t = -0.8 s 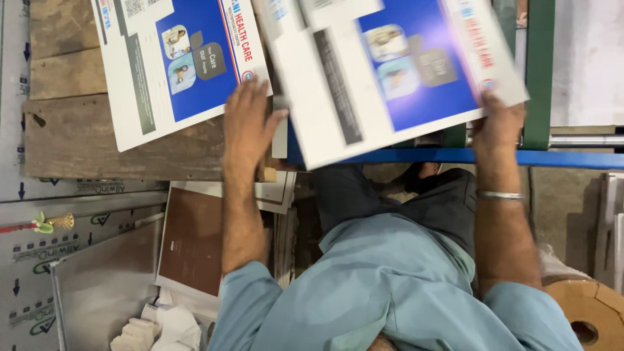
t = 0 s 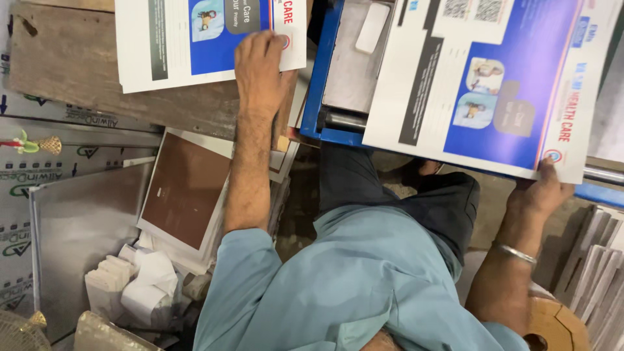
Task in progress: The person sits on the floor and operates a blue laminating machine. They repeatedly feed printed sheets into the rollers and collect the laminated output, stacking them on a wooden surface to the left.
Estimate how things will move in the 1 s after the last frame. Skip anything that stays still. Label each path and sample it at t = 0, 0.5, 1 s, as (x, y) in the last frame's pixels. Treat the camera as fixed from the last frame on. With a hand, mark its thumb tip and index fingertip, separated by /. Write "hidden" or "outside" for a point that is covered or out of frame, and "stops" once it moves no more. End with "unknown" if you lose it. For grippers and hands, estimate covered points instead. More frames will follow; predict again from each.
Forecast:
printed health care sheet: (492, 78) (501, 49) (510, 35)
printed health care sheet: (210, 34) (212, 28) (218, 19)
right hand: (548, 157)/(563, 138) (565, 106)/(575, 91) (565, 110)/(557, 109)

